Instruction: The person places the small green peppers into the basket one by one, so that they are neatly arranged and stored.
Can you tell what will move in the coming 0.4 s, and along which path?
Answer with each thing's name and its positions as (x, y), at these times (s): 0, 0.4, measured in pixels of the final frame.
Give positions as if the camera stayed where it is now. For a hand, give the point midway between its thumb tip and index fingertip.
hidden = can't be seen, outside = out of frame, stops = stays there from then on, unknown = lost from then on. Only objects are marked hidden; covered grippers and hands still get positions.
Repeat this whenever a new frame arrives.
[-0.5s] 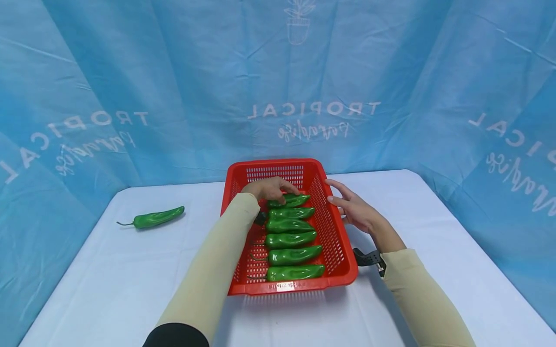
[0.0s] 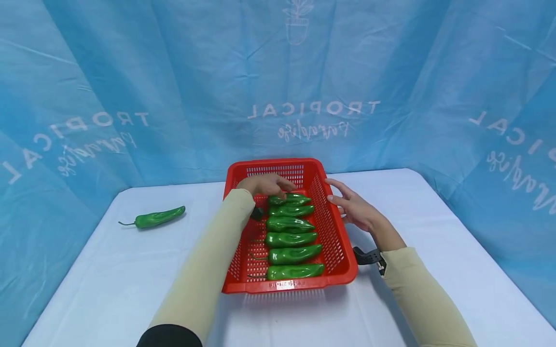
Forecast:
left hand: (292, 193) (270, 175)

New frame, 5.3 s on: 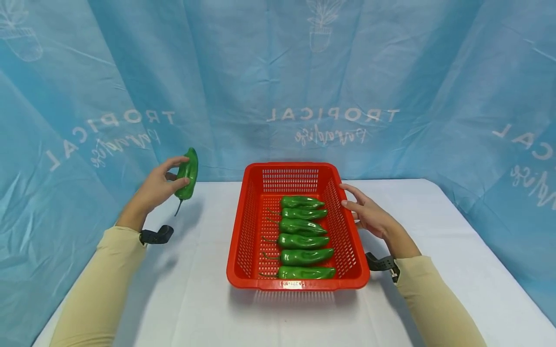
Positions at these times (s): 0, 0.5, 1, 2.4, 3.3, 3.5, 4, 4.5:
small green pepper: (187, 174) (233, 150) (272, 167) (297, 187) (296, 188) (296, 189) (296, 189) (293, 193)
left hand: (191, 168) (236, 148) (277, 168) (301, 188) (298, 188) (299, 189) (301, 188) (287, 179)

